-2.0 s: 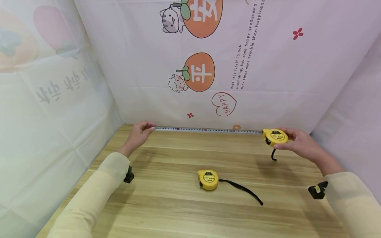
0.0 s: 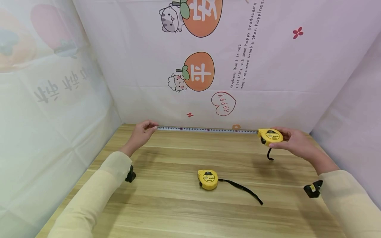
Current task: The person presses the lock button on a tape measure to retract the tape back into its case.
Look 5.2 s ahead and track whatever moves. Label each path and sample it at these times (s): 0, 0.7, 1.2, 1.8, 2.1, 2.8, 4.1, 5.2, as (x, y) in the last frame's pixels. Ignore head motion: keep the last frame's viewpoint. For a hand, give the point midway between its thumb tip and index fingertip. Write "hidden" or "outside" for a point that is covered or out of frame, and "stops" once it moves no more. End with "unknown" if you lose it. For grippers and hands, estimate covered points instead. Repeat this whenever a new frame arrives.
yellow tape measure: (271, 137) (270, 137) (268, 137) (265, 136) (264, 136) (262, 136) (259, 136) (255, 136)
left hand: (161, 127) (162, 127) (163, 127) (166, 126) (167, 126) (169, 127) (172, 126) (174, 127)
right hand: (274, 136) (273, 136) (271, 136) (268, 136) (267, 135) (265, 135) (262, 135) (258, 135)

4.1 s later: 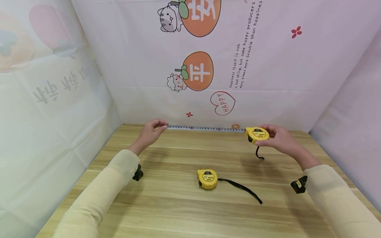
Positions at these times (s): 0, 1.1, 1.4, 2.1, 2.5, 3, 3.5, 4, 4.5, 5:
yellow tape measure: (258, 136) (254, 136) (253, 135) (250, 135) (248, 135) (246, 135) (245, 135) (243, 135) (241, 135) (239, 135)
left hand: (171, 126) (173, 126) (174, 127) (177, 126) (178, 127) (179, 127) (181, 128) (183, 128) (185, 128) (187, 128)
right hand: (261, 134) (257, 135) (255, 135) (252, 134) (250, 135) (248, 135) (247, 135) (246, 135) (244, 135) (242, 135)

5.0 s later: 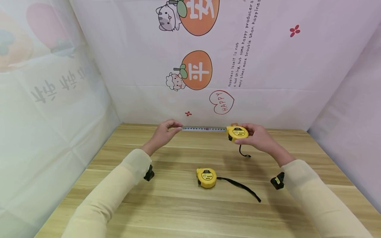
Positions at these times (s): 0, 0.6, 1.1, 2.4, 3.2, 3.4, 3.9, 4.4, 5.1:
yellow tape measure: (238, 134) (235, 134) (233, 134) (228, 134) (226, 134) (225, 134) (222, 134) (221, 134) (218, 134)
left hand: (186, 127) (187, 128) (189, 128) (193, 129) (197, 129) (197, 129) (199, 130) (200, 129) (203, 130)
right hand: (241, 133) (237, 133) (235, 133) (230, 134) (228, 134) (227, 134) (225, 134) (223, 134) (219, 135)

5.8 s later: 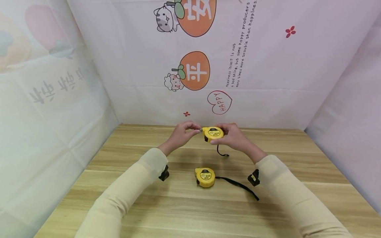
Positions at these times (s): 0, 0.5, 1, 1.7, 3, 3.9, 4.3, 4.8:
yellow tape measure: (213, 134) (212, 134) (212, 134) (212, 134) (213, 134) (210, 138) (208, 141) (207, 144)
left hand: (204, 130) (205, 131) (205, 130) (205, 131) (210, 134) (208, 139) (207, 142) (205, 145)
right hand: (215, 135) (214, 135) (214, 135) (214, 136) (214, 135) (211, 139) (210, 143) (210, 146)

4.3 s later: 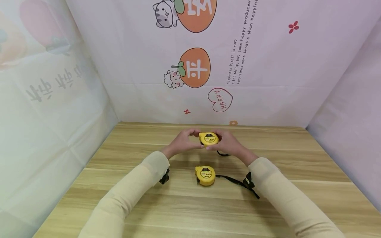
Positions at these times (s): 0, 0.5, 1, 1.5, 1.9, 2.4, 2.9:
yellow tape measure: (209, 139) (208, 143) (208, 145) (207, 147) (207, 149) stops
left hand: (207, 141) (206, 144) (206, 146) (206, 148) stops
right hand: (210, 141) (211, 144) (211, 147) (210, 149) stops

